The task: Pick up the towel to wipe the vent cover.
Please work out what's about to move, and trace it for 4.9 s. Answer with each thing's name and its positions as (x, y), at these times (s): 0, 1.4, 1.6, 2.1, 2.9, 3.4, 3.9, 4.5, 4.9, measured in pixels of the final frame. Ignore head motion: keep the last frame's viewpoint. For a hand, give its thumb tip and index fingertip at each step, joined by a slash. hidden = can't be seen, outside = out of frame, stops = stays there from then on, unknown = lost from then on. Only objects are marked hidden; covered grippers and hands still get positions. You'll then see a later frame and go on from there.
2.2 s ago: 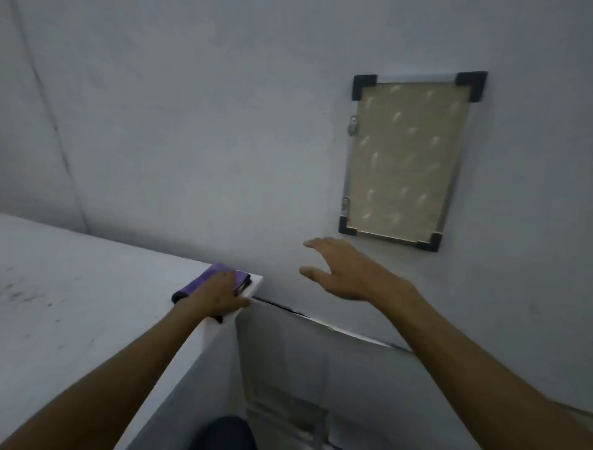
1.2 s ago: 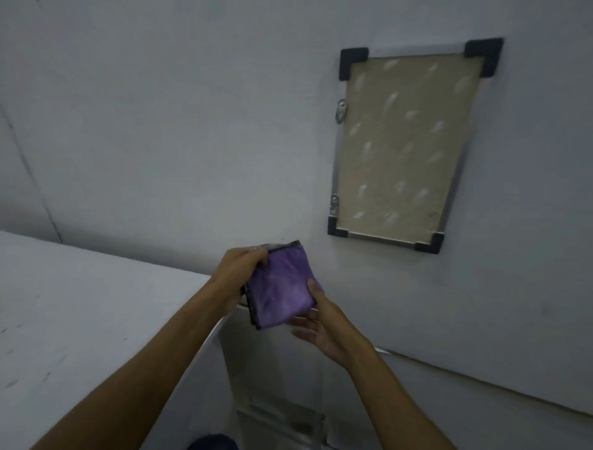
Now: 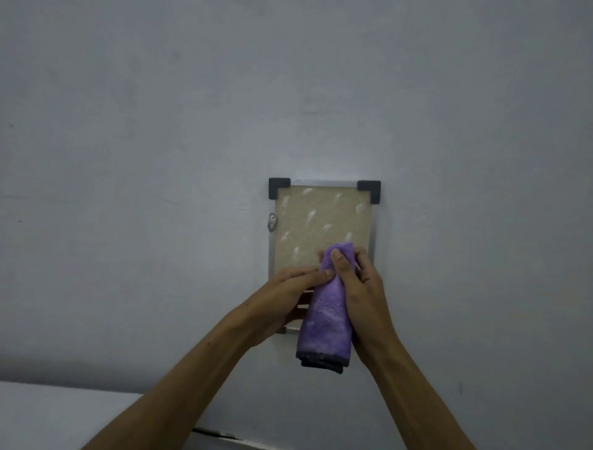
purple towel with black trim: (329, 311) (375, 212) (375, 211) (373, 212) (368, 218) (374, 207) (371, 215) (375, 214) (365, 226)
left hand: (332, 267)/(343, 274) (302, 178)/(302, 174) (303, 183)/(301, 177) (311, 191)/(303, 177) (319, 203)/(308, 175) stops
right hand: (332, 252)/(326, 256) (359, 206)/(363, 200) (359, 202)/(364, 199) (357, 206)/(364, 199) (354, 210)/(359, 204) (361, 198)/(371, 196) (356, 206)/(366, 205) (354, 195)/(362, 194) (351, 185)/(360, 189)

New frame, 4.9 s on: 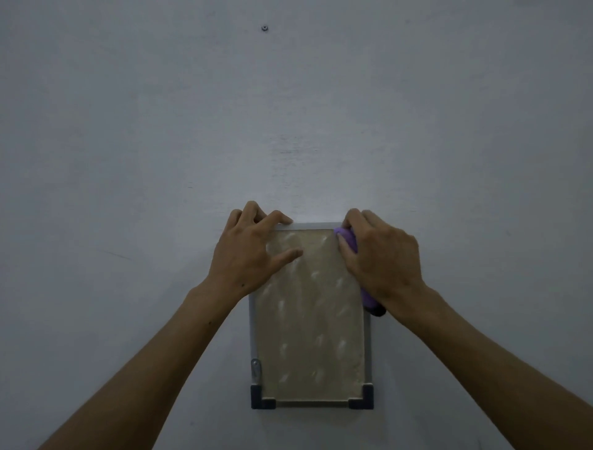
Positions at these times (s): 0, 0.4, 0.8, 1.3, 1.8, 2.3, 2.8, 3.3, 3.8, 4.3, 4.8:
purple towel with black trim: (359, 274) (353, 276) (358, 264) (361, 269) (351, 276) (338, 280) (329, 276) (328, 274) (328, 289) (308, 313) (259, 316)
left hand: (304, 250)/(289, 219) (303, 249)/(288, 219) (301, 249)/(288, 218) (302, 249)/(290, 216) (301, 249)/(290, 216) (297, 247)/(289, 215) (294, 249)/(287, 216) (273, 242)/(279, 216) (273, 240)/(279, 215) (304, 241)/(318, 256) (274, 254)/(267, 252)
right hand: (339, 229)/(350, 233) (334, 238)/(344, 239) (337, 234)/(347, 236) (344, 237)/(354, 240) (331, 246)/(340, 248) (319, 242)/(330, 245) (320, 231)/(329, 240) (316, 230)/(324, 239) (302, 243)/(312, 243) (323, 227)/(298, 253) (318, 231)/(283, 246)

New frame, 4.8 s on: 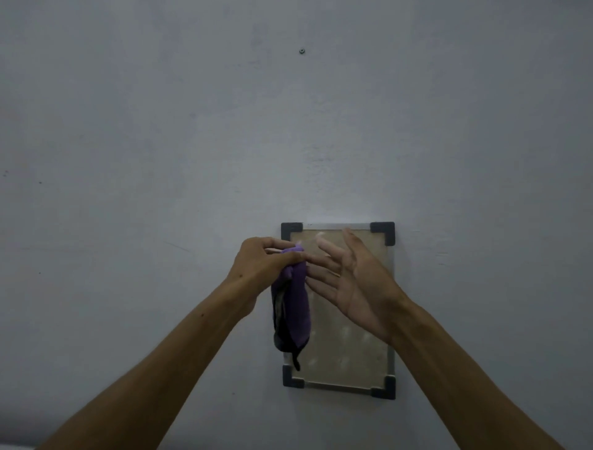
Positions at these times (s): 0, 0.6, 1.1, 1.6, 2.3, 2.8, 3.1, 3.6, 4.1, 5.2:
purple towel with black trim: (291, 302) (271, 271) (265, 287) (266, 276) (274, 285) (277, 271) (285, 276) (298, 278) (312, 283) (314, 274)
left hand: (305, 250)/(299, 248) (303, 237)/(298, 224) (296, 251)/(299, 241) (301, 238)/(298, 233) (305, 248)/(306, 243) (308, 230)/(307, 225) (316, 236)/(316, 230) (320, 235)/(321, 228) (332, 240)/(330, 234) (315, 228)/(310, 227)
right hand: (342, 231)/(313, 243) (364, 218)/(365, 206) (363, 227)/(367, 224) (364, 226)/(368, 224) (368, 223)/(365, 219) stops

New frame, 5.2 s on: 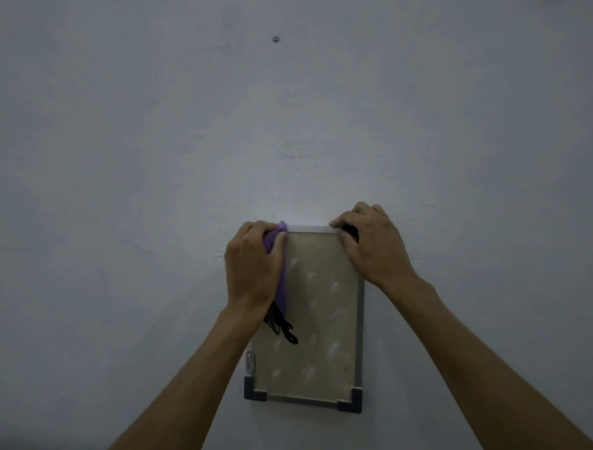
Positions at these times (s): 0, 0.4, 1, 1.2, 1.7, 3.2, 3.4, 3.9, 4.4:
purple towel with black trim: (279, 280) (289, 287) (293, 290) (258, 275) (276, 286) (259, 284) (279, 290) (229, 288) (233, 297)
left hand: (282, 230)/(277, 229) (300, 236)/(294, 233) (310, 229)/(306, 232) (259, 215)/(257, 220) (283, 232)/(278, 230) (287, 238)/(287, 235) (309, 240)/(309, 235) (262, 236)/(260, 233) (262, 239)/(257, 240)

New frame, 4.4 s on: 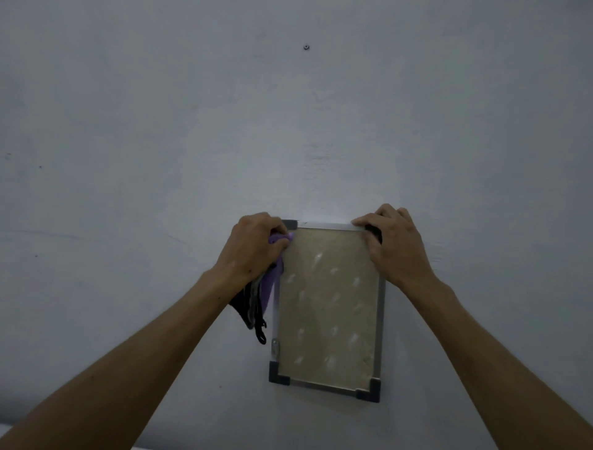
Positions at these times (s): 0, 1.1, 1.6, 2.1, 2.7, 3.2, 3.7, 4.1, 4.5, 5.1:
purple towel with black trim: (263, 286) (269, 286) (263, 290) (269, 278) (261, 303) (266, 289) (271, 270) (269, 280) (270, 281) (274, 280)
left hand: (290, 234)/(285, 234) (290, 238)/(285, 238) (281, 244)/(276, 243) (291, 232)/(287, 230) (295, 255)/(291, 256) (292, 237)/(289, 236) (285, 220)/(281, 220) (294, 230)/(291, 229) (295, 232)/(293, 228) (306, 233)/(303, 230)

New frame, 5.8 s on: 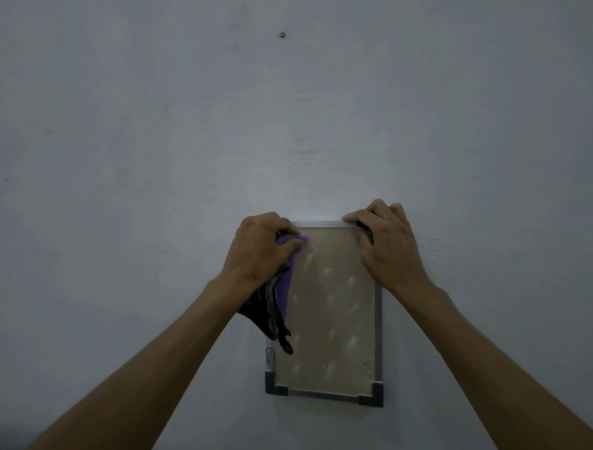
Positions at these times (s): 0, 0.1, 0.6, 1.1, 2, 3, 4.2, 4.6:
purple towel with black trim: (277, 293) (285, 298) (309, 305) (317, 303) (330, 305) (360, 279) (382, 268) (351, 262)
left hand: (304, 237)/(300, 234) (307, 241)/(305, 238) (318, 242)/(313, 246) (312, 240)/(308, 245) (321, 242)/(314, 247) (292, 229)/(293, 216) (297, 231)/(295, 218) (298, 229)/(293, 218)
right hand: (357, 225)/(347, 216) (357, 224)/(348, 216) (357, 223)/(347, 215) (357, 224)/(346, 216) (332, 252)/(326, 259) (313, 245)/(324, 243) (362, 236)/(375, 243) (327, 234)/(339, 237)

